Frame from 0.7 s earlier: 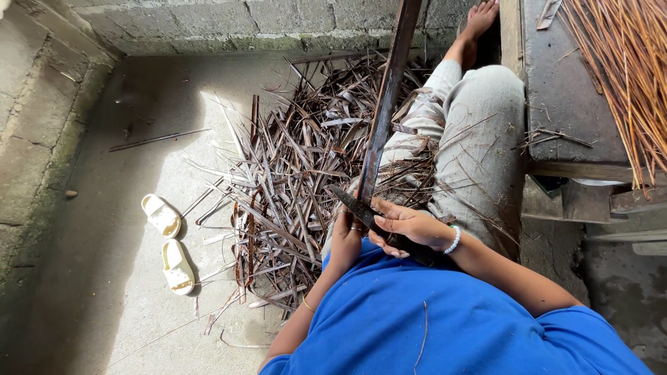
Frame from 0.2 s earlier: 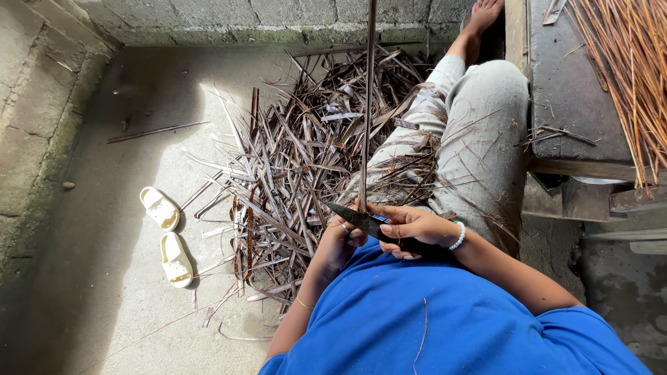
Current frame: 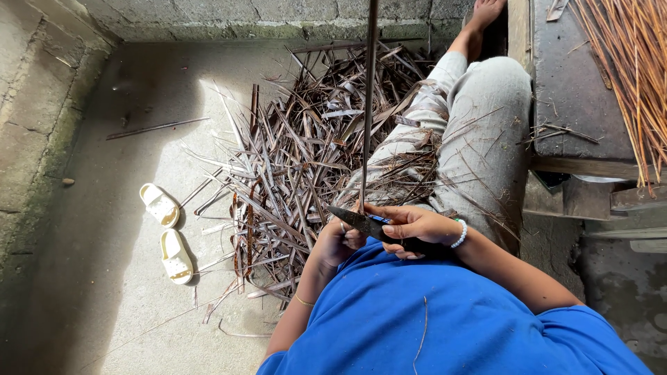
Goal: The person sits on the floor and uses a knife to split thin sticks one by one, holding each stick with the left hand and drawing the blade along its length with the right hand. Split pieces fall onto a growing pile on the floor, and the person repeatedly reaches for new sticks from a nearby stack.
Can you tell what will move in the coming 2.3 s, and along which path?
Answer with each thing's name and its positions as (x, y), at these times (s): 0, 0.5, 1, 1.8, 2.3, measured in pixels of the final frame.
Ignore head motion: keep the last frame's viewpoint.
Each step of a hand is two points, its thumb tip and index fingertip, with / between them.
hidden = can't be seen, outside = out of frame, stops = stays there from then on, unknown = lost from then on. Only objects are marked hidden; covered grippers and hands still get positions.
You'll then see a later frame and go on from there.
long dried brown palm leaf strip: (369, 107) (374, 112) (511, 127) (437, 112) (383, 119)
left hand: (359, 229)/(348, 230) (360, 230)/(369, 226) (357, 207)/(362, 206) (361, 224)/(354, 223) (353, 235)/(353, 234)
right hand: (386, 227)/(361, 209) (388, 231)/(365, 215) (384, 220)/(371, 218) (386, 229)/(366, 225) (388, 234)/(365, 226)

